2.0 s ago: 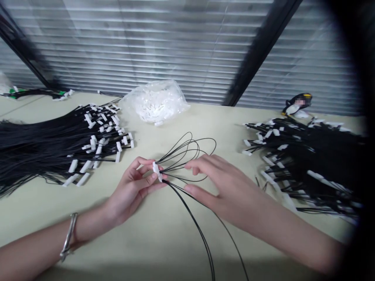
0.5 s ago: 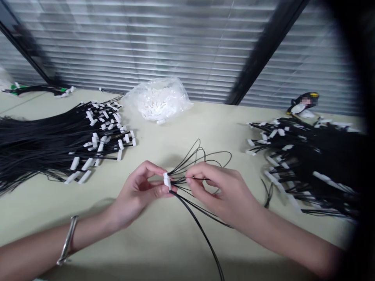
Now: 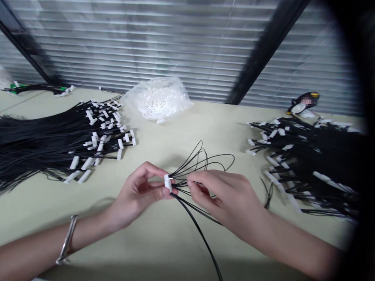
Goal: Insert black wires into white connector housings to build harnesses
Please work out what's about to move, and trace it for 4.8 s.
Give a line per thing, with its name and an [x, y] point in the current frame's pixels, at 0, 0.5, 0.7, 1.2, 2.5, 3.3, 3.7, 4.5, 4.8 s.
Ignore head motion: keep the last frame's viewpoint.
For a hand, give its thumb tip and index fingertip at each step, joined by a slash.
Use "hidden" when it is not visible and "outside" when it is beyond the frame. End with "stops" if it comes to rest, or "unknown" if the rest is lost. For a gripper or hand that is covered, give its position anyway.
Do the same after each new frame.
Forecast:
black wire harness with white connectors: [180, 183] [179, 186] [179, 187] [182, 192] [178, 181] [172, 171] [187, 173] [191, 184] [190, 179]
left hand: [167, 191]/[165, 178] [168, 195]/[170, 184] [169, 196]/[171, 187] [167, 191]/[167, 181] [162, 178]/[162, 165] [159, 175]/[156, 164] [173, 176]/[167, 162] [178, 184]/[174, 169] [176, 180]/[172, 166]
right hand: [195, 185]/[193, 190] [191, 194]/[188, 196] [190, 195]/[188, 198] [214, 151]/[209, 147] unknown

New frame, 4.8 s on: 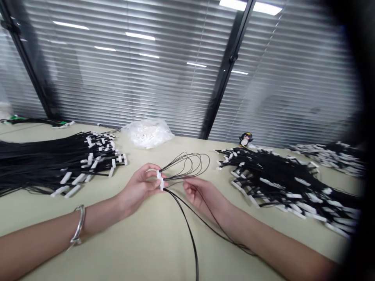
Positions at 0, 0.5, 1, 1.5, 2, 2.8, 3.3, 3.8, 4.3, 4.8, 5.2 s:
black wire harness with white connectors: [175, 180] [171, 176] [173, 177] [176, 189] [176, 191] stops
left hand: [164, 180]/[160, 172] [159, 176]/[154, 169] [161, 177]/[156, 171] [170, 189]/[167, 181] [169, 193]/[168, 182] stops
right hand: [187, 180]/[187, 181] [233, 145]/[227, 145] [251, 141]/[243, 140] [182, 201]/[180, 198] [181, 199]/[179, 201] [182, 197]/[181, 198] [180, 199]/[181, 200] [181, 200]/[180, 199] [182, 200]/[183, 202] [182, 200]/[183, 201] [181, 201]/[181, 199]

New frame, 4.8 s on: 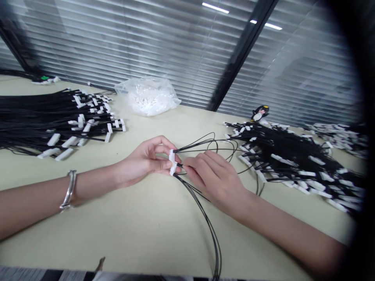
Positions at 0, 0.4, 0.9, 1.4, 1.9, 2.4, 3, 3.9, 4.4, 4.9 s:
black wire harness with white connectors: [181, 163] [181, 163] [181, 164] [181, 165] [180, 173] [176, 154] [176, 152] stops
left hand: [174, 164]/[174, 152] [175, 164]/[174, 152] [175, 166]/[175, 153] [173, 166]/[176, 153] [172, 174]/[174, 159] [168, 153]/[166, 144] [168, 149]/[167, 138] stops
right hand: [188, 170]/[189, 171] [187, 171]/[186, 169] [186, 171]/[185, 169] [188, 170]/[186, 170] [185, 175]/[183, 174] [188, 168]/[180, 160] [185, 173]/[178, 162] [204, 148]/[196, 145] [216, 135]/[211, 134] [177, 177]/[174, 173]

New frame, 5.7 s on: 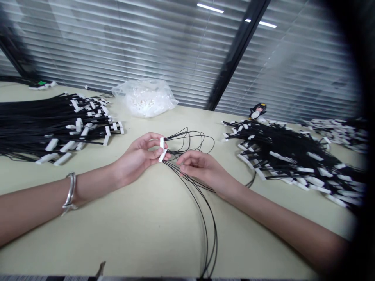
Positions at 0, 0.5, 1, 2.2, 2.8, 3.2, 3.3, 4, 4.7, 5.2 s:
black wire harness with white connectors: [176, 153] [176, 153] [177, 154] [177, 152] [180, 162] [181, 164] [181, 165] [182, 167] stops
left hand: [166, 149]/[165, 142] [166, 150]/[167, 139] [166, 152]/[167, 141] [164, 150]/[163, 140] [171, 161]/[170, 148] [171, 165]/[172, 152] [171, 166]/[173, 152] [172, 168]/[174, 154] stops
right hand: [180, 168]/[178, 165] [193, 157]/[183, 151] [218, 126]/[212, 124] [244, 115]/[241, 111] [186, 167]/[185, 168] [189, 168]/[185, 168] [188, 169]/[186, 169] [189, 170]/[187, 172] [187, 174]/[183, 176] [184, 172]/[181, 175]

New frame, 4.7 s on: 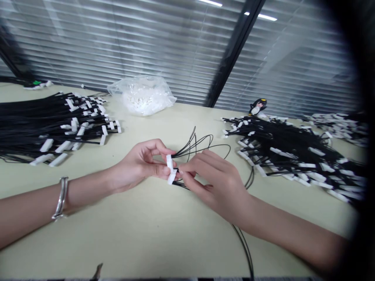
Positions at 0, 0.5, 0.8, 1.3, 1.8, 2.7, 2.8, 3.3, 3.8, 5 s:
black wire harness with white connectors: [178, 169] [178, 168] [178, 156] [173, 148] [168, 144] [170, 144] [169, 144] [177, 154] [177, 154] [174, 149]
left hand: [172, 172]/[171, 157] [172, 169]/[173, 155] [167, 155]/[167, 143] [161, 146]/[159, 133] [155, 144]/[150, 129] [157, 142]/[154, 131] [155, 142]/[152, 131] [164, 150]/[168, 140] [167, 149]/[168, 143] [164, 144]/[161, 138]
right hand: [185, 173]/[181, 175] [182, 171]/[179, 174] [187, 159]/[186, 157] [204, 137]/[208, 135] [206, 149]/[198, 144] [210, 128]/[202, 130] [213, 127]/[203, 120] [200, 140]/[198, 129] [203, 140]/[202, 137] [207, 133]/[207, 133]

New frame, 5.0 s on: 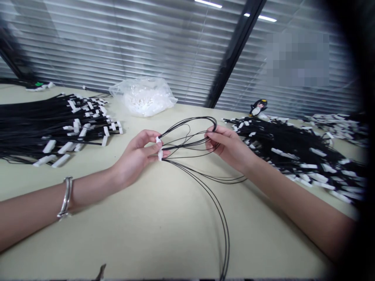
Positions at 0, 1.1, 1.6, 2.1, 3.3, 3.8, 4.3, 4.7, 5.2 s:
black wire harness with white connectors: [176, 150] [175, 151] [176, 156] [175, 154] [174, 156] [177, 161] [177, 162] [177, 164] [177, 165]
left hand: [165, 145]/[162, 139] [166, 147]/[161, 139] [167, 157]/[166, 147] [167, 152]/[165, 143] [167, 151]/[163, 143] [167, 158]/[165, 149] [169, 159]/[165, 149] [170, 163]/[166, 152] [171, 164]/[166, 153]
right hand: [209, 134]/[208, 134] [197, 179]/[183, 179] [181, 172]/[174, 174] [189, 162]/[184, 159] [188, 165]/[188, 165] [192, 167]/[190, 168] [195, 168]/[189, 170] [192, 171]/[187, 168] [188, 171]/[184, 169]

